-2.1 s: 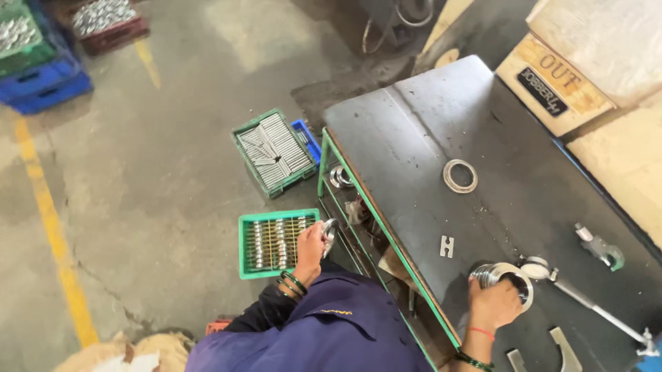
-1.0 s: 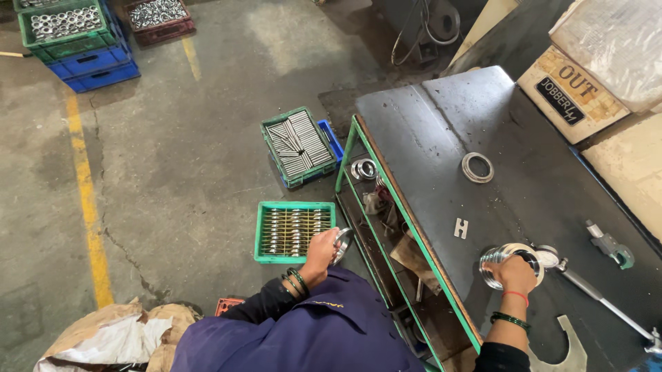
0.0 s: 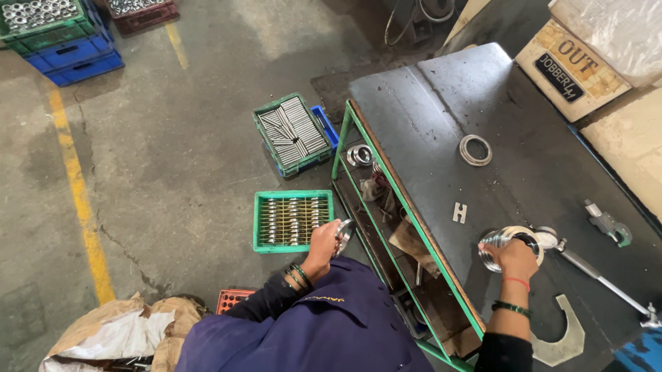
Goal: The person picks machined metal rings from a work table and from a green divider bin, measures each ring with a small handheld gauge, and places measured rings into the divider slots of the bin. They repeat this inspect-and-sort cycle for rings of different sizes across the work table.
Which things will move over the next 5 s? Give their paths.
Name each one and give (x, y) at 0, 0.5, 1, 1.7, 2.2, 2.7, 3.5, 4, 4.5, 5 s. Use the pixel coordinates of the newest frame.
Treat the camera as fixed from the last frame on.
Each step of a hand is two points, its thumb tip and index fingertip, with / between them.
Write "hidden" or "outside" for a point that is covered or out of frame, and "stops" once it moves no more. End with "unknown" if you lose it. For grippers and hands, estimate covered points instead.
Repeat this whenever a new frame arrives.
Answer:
shiny machined metal ring: (344, 236) (350, 235) (367, 233) (435, 335) outside outside outside hidden hidden hidden
small H-shaped metal gauge: (459, 213) (459, 213) (459, 213) (459, 213) (459, 213) (459, 213) (459, 213) (459, 213) (459, 213) (456, 246)
left hand: (337, 220)/(339, 236) (343, 220)/(345, 235) (365, 219)/(367, 235) (477, 315)/(469, 304) outside/(498, 364) outside (417, 362)/(430, 360) (413, 351)/(427, 347) (393, 248)/(399, 239) (464, 228)/(474, 222)
right hand: (477, 241)/(506, 247) (488, 227)/(531, 220) (487, 235)/(526, 230) (429, 349)/(431, 346) outside outside outside outside (454, 228)/(465, 222) (452, 240)/(455, 241)

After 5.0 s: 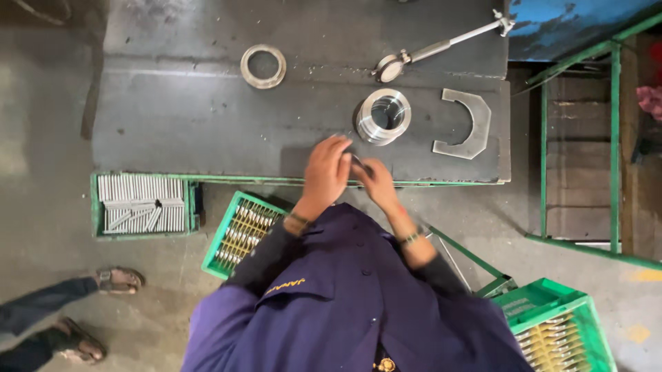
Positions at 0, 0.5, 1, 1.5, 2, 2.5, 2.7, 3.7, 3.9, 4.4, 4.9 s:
shiny machined metal ring: (387, 113) (390, 110) (388, 160) (396, 183) (384, 197) (383, 209) (389, 215) (325, 311) (305, 320) outside outside
small H-shaped metal gauge: (359, 165) (427, 185) (407, 155) (415, 175) (400, 184) (391, 219) (404, 205) (432, 187) (458, 175) (320, 243) (214, 310)
left hand: (348, 158)/(348, 142) (388, 124)/(383, 121) (380, 151)/(376, 169) (381, 180)/(375, 195) (364, 201)/(372, 221) (360, 218)/(375, 220) (376, 218)/(380, 232) (313, 320)/(320, 319) (293, 333)/(304, 333) outside outside
right hand: (351, 163)/(354, 158) (437, 173)/(424, 176) (415, 135)/(406, 144) (423, 153)/(416, 164) (401, 163)/(396, 176) (388, 205)/(373, 198) (394, 210)/(387, 199) (431, 173)/(428, 180) (461, 159)/(456, 170) (311, 234)/(313, 237) (189, 318)/(201, 313)

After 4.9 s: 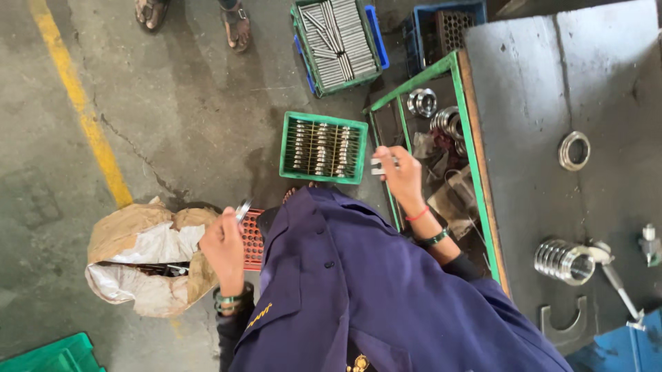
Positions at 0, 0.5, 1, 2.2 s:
shiny machined metal ring: (242, 212) (226, 166) (49, 92) outside
small H-shaped metal gauge: (380, 166) (343, 129) (398, 181) (312, 51)
left hand: (229, 211)/(239, 230) (210, 166)/(225, 185) (30, 83)/(44, 104) outside
right hand: (383, 151)/(379, 157) (338, 112)/(338, 121) (416, 173)/(423, 186) (327, 38)/(319, 48)

